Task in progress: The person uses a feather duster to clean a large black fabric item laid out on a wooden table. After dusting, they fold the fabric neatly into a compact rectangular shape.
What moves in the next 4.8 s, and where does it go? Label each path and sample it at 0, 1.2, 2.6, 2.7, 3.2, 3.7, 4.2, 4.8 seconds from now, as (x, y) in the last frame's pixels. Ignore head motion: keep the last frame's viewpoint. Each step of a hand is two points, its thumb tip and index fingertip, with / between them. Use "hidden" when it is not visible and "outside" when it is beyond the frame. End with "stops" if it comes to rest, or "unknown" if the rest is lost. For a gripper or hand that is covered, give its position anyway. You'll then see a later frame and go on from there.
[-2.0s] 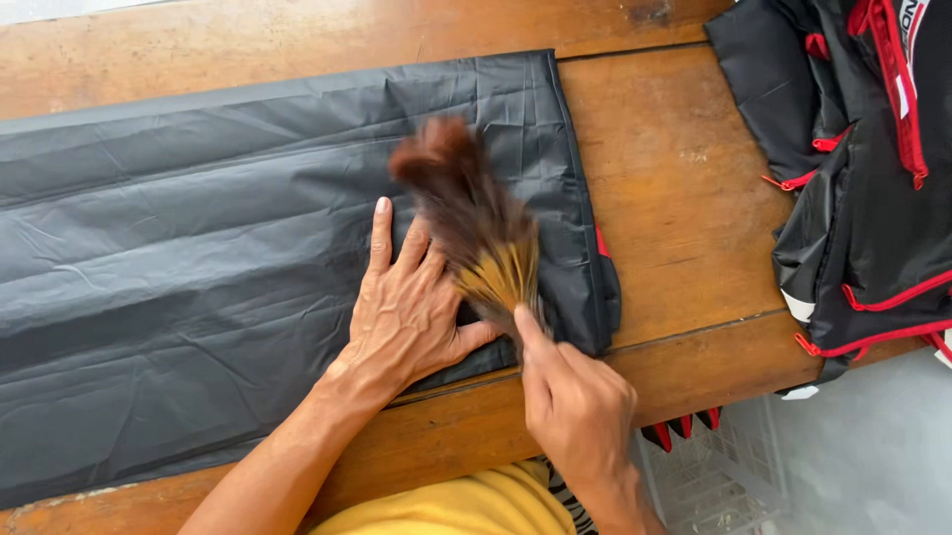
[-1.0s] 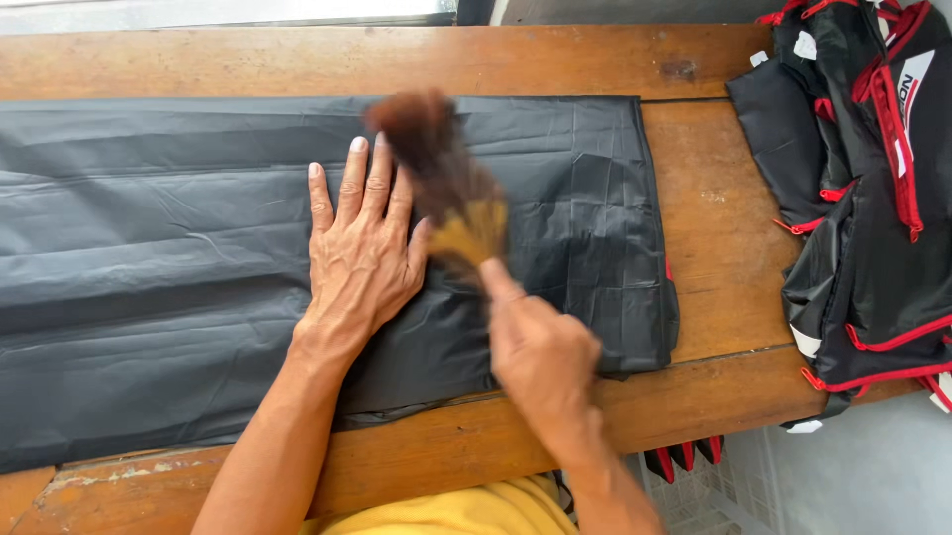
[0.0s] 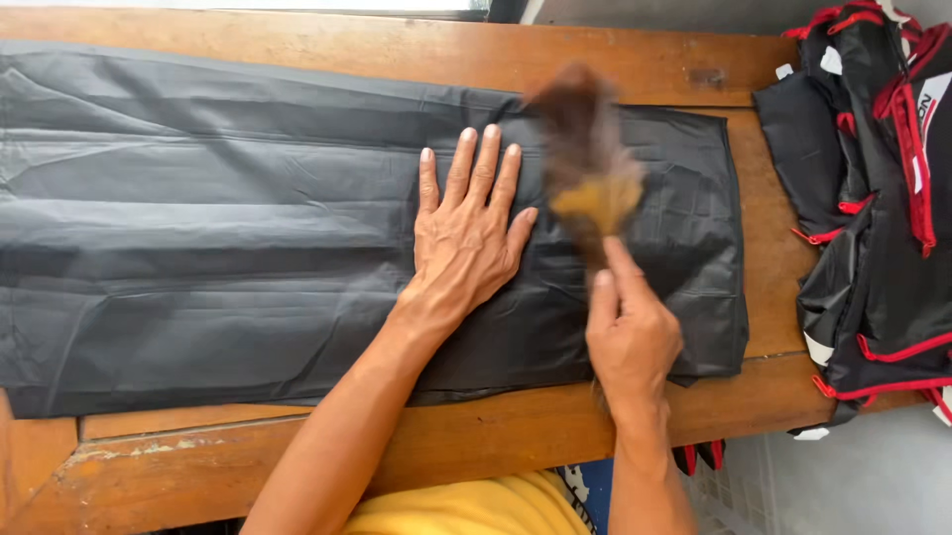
brown and yellow feather duster: (593, 196) (502, 255) (309, 221) (365, 197) (266, 231) outside outside (99, 247)
left hand: (535, 212)/(514, 148) (415, 203)/(404, 144) (274, 187)/(226, 120) (307, 199)/(245, 124) (306, 270)/(270, 237) outside outside (111, 305)/(116, 266)
right hand: (605, 278)/(608, 243) (536, 332)/(523, 322) (354, 311)/(339, 260) (377, 284)/(385, 232) (259, 131)/(263, 96) (245, 149)/(254, 123) (254, 154)/(259, 126) (266, 144)/(274, 116)

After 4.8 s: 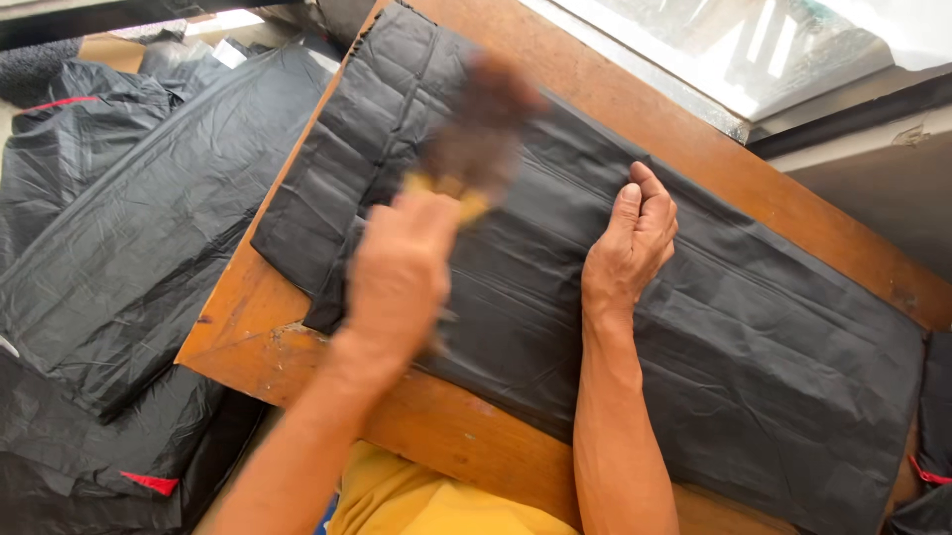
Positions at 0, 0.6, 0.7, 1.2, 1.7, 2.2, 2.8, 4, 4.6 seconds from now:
brown and yellow feather duster: (451, 190) (553, 259) (475, 200) (592, 293) (495, 172) (648, 306) (684, 470) outside outside
large black fabric garment: (565, 275) (565, 275) (565, 275) (565, 275) (565, 275) (565, 275) (565, 275) (581, 286) (610, 305)
left hand: (425, 236)/(451, 210) (526, 301)/(552, 276) (452, 241)/(474, 223) (574, 336)/(598, 316) (485, 207)/(495, 183) (590, 399)/(623, 330) (575, 433)/(600, 386) (618, 449)/(639, 412) (574, 447)/(650, 396)
right hand: (633, 191)/(635, 169) (651, 193)/(652, 169) (650, 193)/(652, 169) (669, 201)/(662, 174) (660, 227)/(681, 195) (680, 375)/(695, 325) (758, 520)/(750, 448) (903, 531)/(921, 524) outside

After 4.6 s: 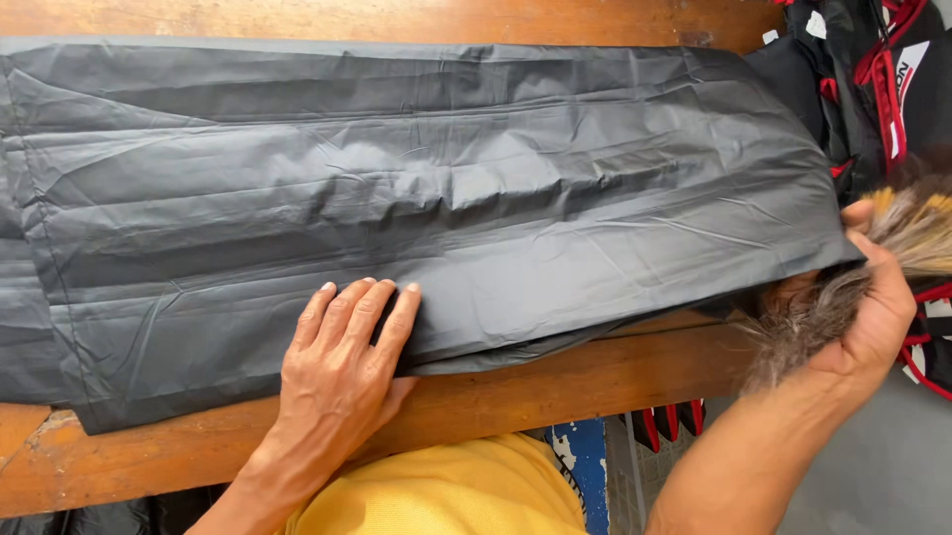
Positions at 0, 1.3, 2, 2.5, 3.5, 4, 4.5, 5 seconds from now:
brown and yellow feather duster: (907, 235) (866, 293) (865, 231) (620, 93) (578, 87) (654, 50) (714, 279) (600, 221)
large black fabric garment: (387, 215) (336, 244) (346, 219) (317, 254) (337, 272) (327, 245) (246, 111) (242, 208)
left hand: (397, 375)/(411, 292) (167, 384)/(207, 338) (110, 332)/(120, 312) (253, 173)/(183, 75) (193, 185)/(165, 135) (82, 158)/(55, 126) outside (219, 372)/(166, 271)
right hand: (851, 231)/(867, 203) (807, 258)/(819, 248) (793, 223)/(801, 202) (659, 159)/(652, 95) (588, 135)/(606, 88) (672, 115)/(668, 54) (638, 318)/(622, 213) (607, 281)/(610, 254)

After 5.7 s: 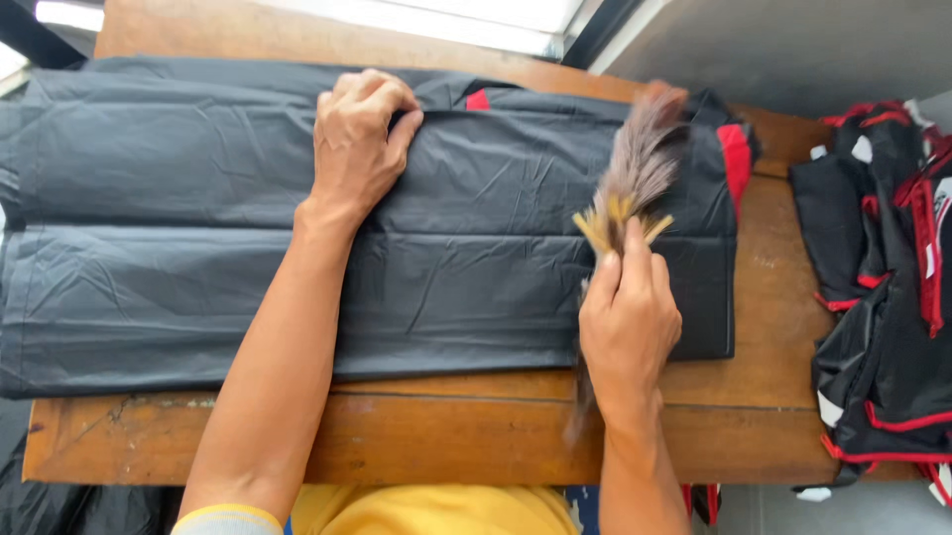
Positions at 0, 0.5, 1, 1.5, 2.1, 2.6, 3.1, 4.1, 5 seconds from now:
brown and yellow feather duster: (620, 220) (519, 227) (524, 281) (555, 270) (641, 265) (609, 252) (635, 237) (549, 252) (622, 242)
large black fabric garment: (357, 235) (357, 230) (367, 233) (363, 247) (314, 245) (353, 242) (367, 226) (381, 229) (435, 247)
left hand: (417, 114)/(412, 117) (426, 119)/(422, 109) (431, 101)/(432, 95) (490, 228)/(476, 156) (463, 270)/(441, 187) (510, 262)/(485, 182) (541, 256)/(520, 176) (498, 227)/(495, 160) (566, 239)/(565, 184)
right hand: (615, 259)/(636, 221) (520, 283)/(551, 223) (562, 390)/(577, 343) (574, 381)/(587, 329) (633, 369)/(656, 321) (634, 349)/(637, 304) (648, 332)/(653, 287) (587, 339)/(583, 291) (634, 346)/(646, 308)

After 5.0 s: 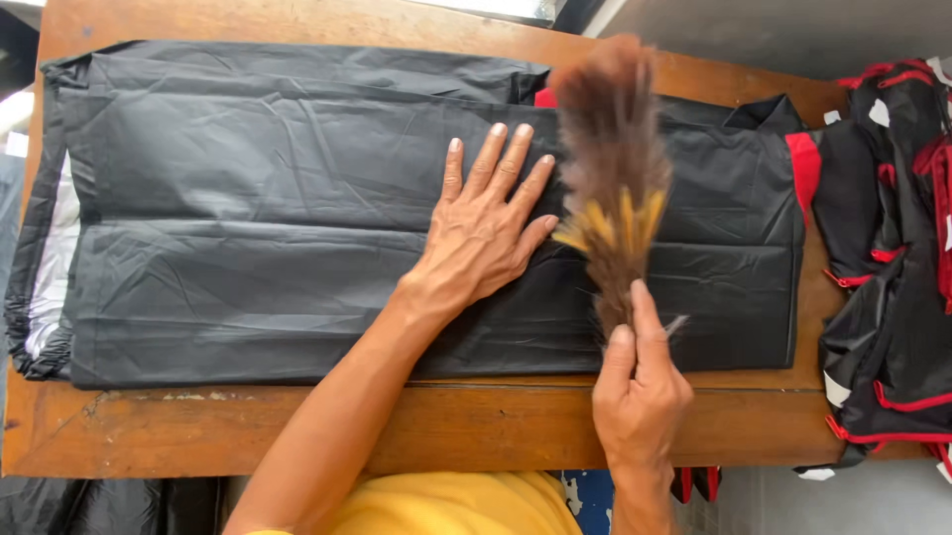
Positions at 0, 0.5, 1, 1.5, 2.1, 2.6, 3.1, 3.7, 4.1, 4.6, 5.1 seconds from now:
brown and yellow feather duster: (613, 220) (558, 241) (349, 237) outside (483, 197) (422, 63) (427, 55) (425, 65) (450, 110) (442, 368) (553, 189)
large black fabric garment: (409, 230) (400, 233) (344, 246) (344, 246) (344, 246) (364, 222) (372, 222) (383, 218) (419, 185) (384, 219) (349, 227)
left hand: (554, 218)/(551, 158) (438, 178)/(434, 125) (411, 160)/(399, 119) (216, 239)/(204, 149) (390, 344)/(396, 274) (497, 389)/(515, 297) (447, 295)/(463, 195) (322, 183)/outside (185, 74)/(263, 14) (180, 256)/(215, 241) (285, 326)/(246, 238)
right hand: (625, 331)/(639, 290) (567, 345)/(570, 304) (441, 323)/(421, 269) (207, 416)/(174, 400) (567, 276)/(565, 254) (502, 143)/(538, 98) (528, 162)/(526, 66) (552, 154)/(543, 113) (643, 111)/(643, 112) (555, 302)/(552, 273) (577, 290)/(590, 272)

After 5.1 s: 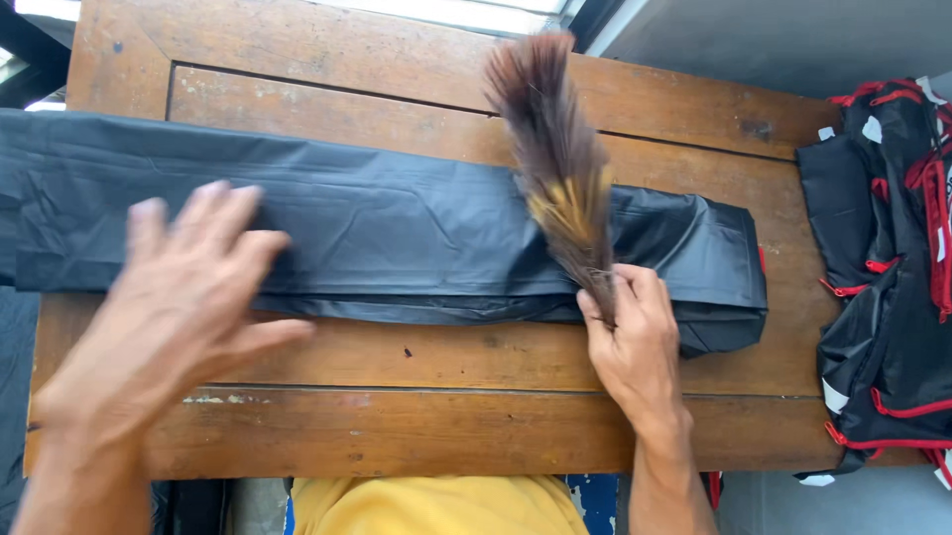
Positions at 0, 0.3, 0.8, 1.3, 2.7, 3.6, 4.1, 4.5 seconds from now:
brown and yellow feather duster: (565, 201) (579, 187) (738, 180) (718, 195) (640, 238) (786, 263) stops
large black fabric garment: (379, 235) (368, 224) (508, 228) (553, 230) (385, 249) (385, 249) (385, 249) (418, 230)
left hand: (306, 330)/(270, 245) (563, 335)/(563, 219) (584, 324)/(627, 275) (638, 327)/(687, 272) (573, 352)/(523, 217) (614, 274)/(619, 219) (572, 228)/(561, 166) (573, 281)/(561, 204)
right hand: (585, 297)/(597, 280) (601, 276)/(611, 253) (713, 272)/(733, 260) (700, 280)/(738, 263) (638, 345)/(644, 294) (592, 250)/(620, 181) (533, 233)/(559, 189) (581, 243)/(615, 201)

